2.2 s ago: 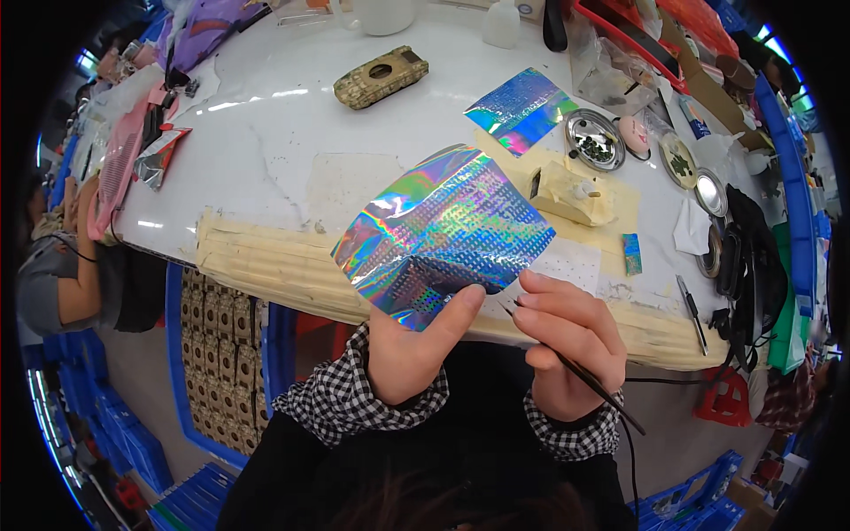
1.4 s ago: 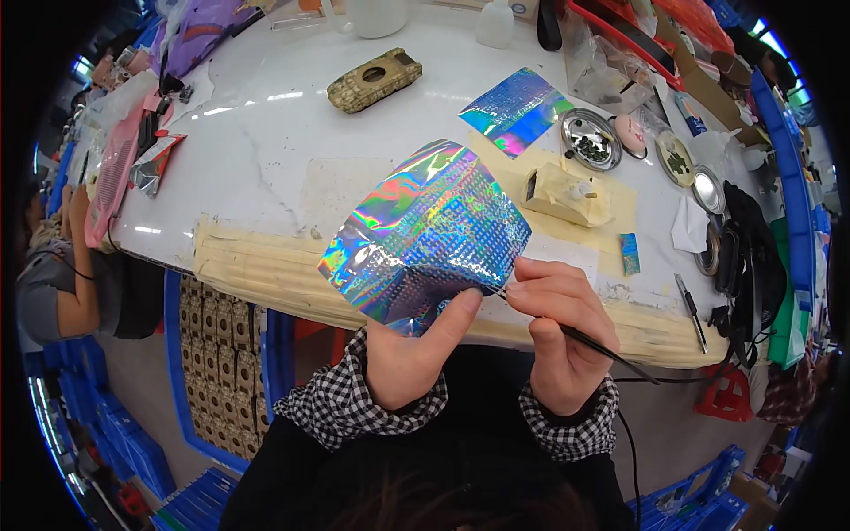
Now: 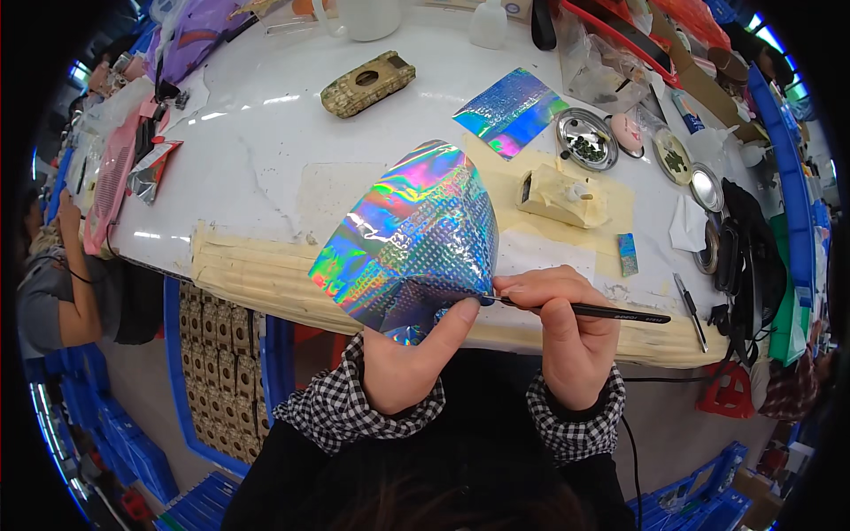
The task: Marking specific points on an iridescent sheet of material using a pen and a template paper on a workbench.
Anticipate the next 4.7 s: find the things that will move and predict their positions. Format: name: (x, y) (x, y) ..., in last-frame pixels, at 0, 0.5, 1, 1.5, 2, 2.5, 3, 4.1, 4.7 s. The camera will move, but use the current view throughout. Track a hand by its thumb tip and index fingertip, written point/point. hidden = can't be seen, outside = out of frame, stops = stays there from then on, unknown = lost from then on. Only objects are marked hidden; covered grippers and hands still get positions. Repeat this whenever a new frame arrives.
large perforated iridescent sheet: (412, 243) (428, 245) (428, 241) (431, 243) (427, 241) (424, 241) (422, 241) (425, 242) (437, 238)
black tweezers: (582, 309) (636, 307) (630, 307) (643, 324) (575, 341) (572, 335) (570, 334) (577, 314) (597, 308)
left hand: (468, 311)/(461, 280) (460, 308)/(448, 268) (451, 306)/(432, 258) (455, 303)/(438, 261) (467, 303)/(462, 270) (467, 306)/(461, 271) (465, 306)/(461, 273) (463, 305)/(458, 275) (462, 306)/(450, 267)
right hand: (540, 305)/(518, 295) (602, 288)/(584, 281) (593, 288)/(585, 282) (605, 305)/(601, 291) (519, 331)/(514, 303) (514, 315)/(512, 294) (510, 315)/(510, 291) (538, 308)/(514, 298) (574, 302)/(541, 300)

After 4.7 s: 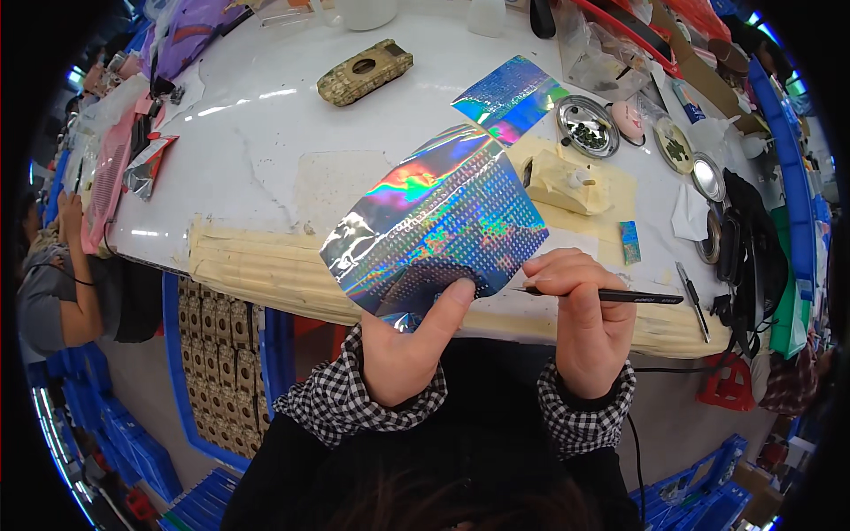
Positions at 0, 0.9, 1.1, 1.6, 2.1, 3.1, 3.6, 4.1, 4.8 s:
black tweezers: (600, 295) (584, 299) (582, 299) (582, 291) (595, 285) (633, 265) (638, 274) (632, 261) (630, 258)
right hand: (577, 288)/(543, 287) (549, 290)/(520, 277) (548, 289)/(519, 276) (557, 279)/(519, 276) (585, 274)/(536, 279) (598, 255)/(583, 260) (601, 259)/(589, 264) (594, 253)/(580, 259) (583, 253)/(590, 257)

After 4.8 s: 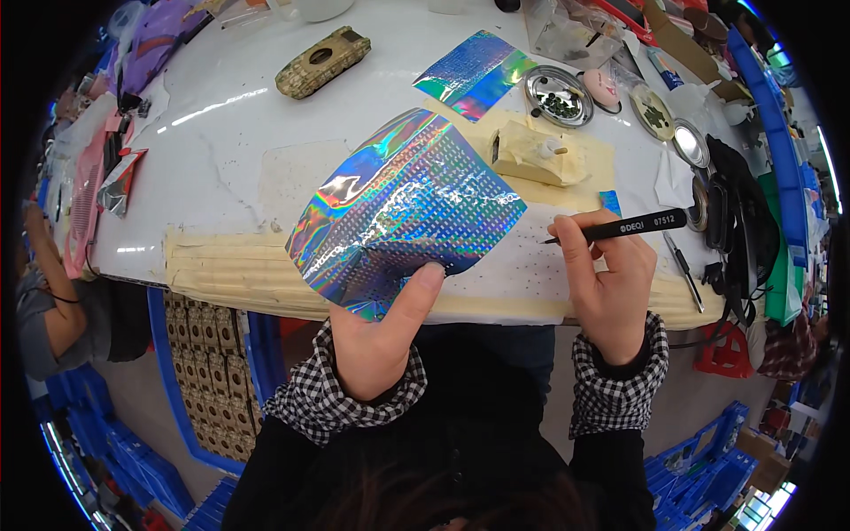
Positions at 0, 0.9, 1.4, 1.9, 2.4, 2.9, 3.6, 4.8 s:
black tweezers: (614, 230) (559, 299) (558, 297) (556, 299) (555, 305) (554, 306) (565, 283) (623, 266)
right hand: (562, 227)/(570, 231) (503, 293)/(490, 265) (500, 287)/(487, 260) (494, 290)/(485, 260) (489, 294)/(484, 265) (489, 292)/(483, 262) (511, 274)/(488, 260) (579, 252)/(572, 245)

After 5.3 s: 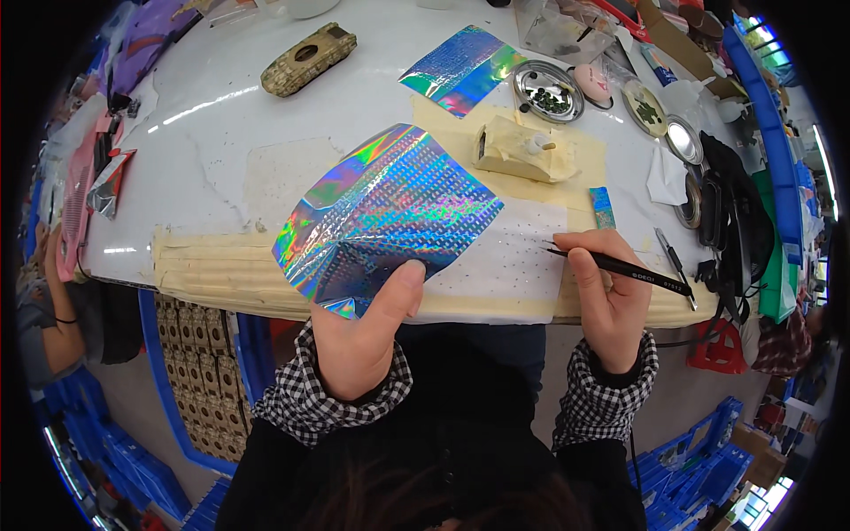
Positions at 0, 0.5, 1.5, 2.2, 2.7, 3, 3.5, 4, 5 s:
large perforated iridescent sheet: (385, 216) (386, 216) (385, 221) (359, 246) (393, 305) (414, 300) (400, 292) (340, 225) (348, 212)
black tweezers: (616, 267) (617, 264) (619, 249) (601, 300) (561, 342) (556, 347) (585, 362) (481, 366) (489, 335)
left hand: (413, 274)/(396, 228) (413, 274)/(396, 228) (412, 271)/(394, 224) (391, 276)/(439, 276) (467, 315)/(491, 283) (484, 320)/(496, 281) (460, 298)/(499, 273) (377, 262)/(365, 229) (390, 260)/(376, 226)
right hand: (574, 251)/(569, 240) (573, 246)/(567, 240) (575, 238)/(564, 235) (541, 299)/(545, 271) (514, 328)/(529, 293) (513, 331)/(528, 299) (533, 351)/(552, 315) (437, 358)/(439, 318) (433, 315)/(438, 269)

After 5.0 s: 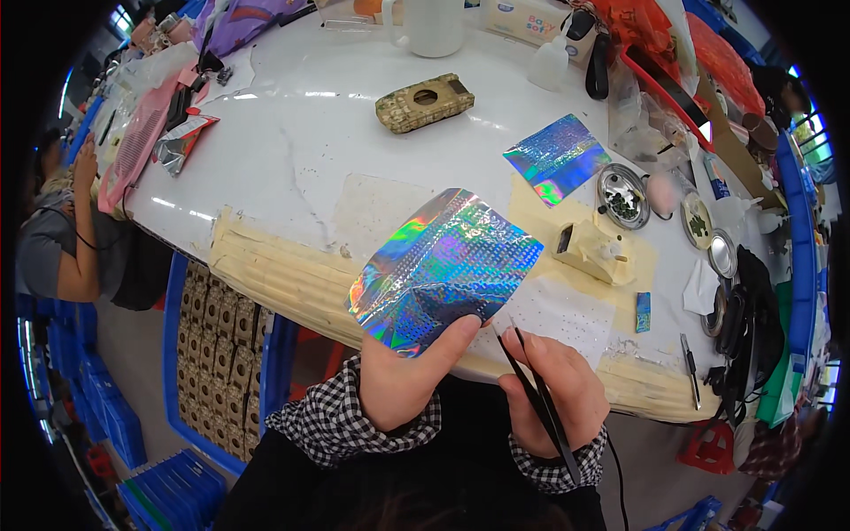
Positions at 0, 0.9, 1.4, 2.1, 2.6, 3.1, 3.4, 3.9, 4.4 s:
black tweezers: (542, 404) (577, 387) (577, 381) (586, 365) (589, 356) (587, 360) (587, 357) (587, 351) (597, 350)
left hand: (470, 322)/(464, 289) (475, 330)/(475, 303) (477, 330)/(476, 299) (476, 335)/(475, 311) (477, 337)/(477, 316) (471, 335)/(469, 309) (475, 334)/(471, 305) stops
right hand: (494, 377)/(518, 344) (519, 372)/(531, 338) (518, 365)/(529, 336) (534, 350)/(531, 330) (544, 348)/(532, 330) (544, 353)/(532, 337) unknown

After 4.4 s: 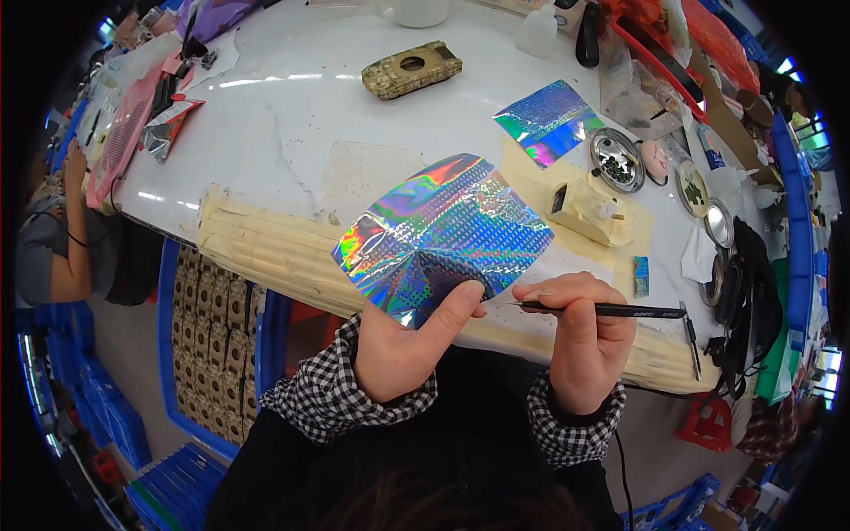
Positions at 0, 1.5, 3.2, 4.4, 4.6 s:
black tweezers: (599, 309) (585, 320) stops
right hand: (573, 303)/(543, 299) (542, 314)/(529, 298) (533, 321)/(523, 305) stops

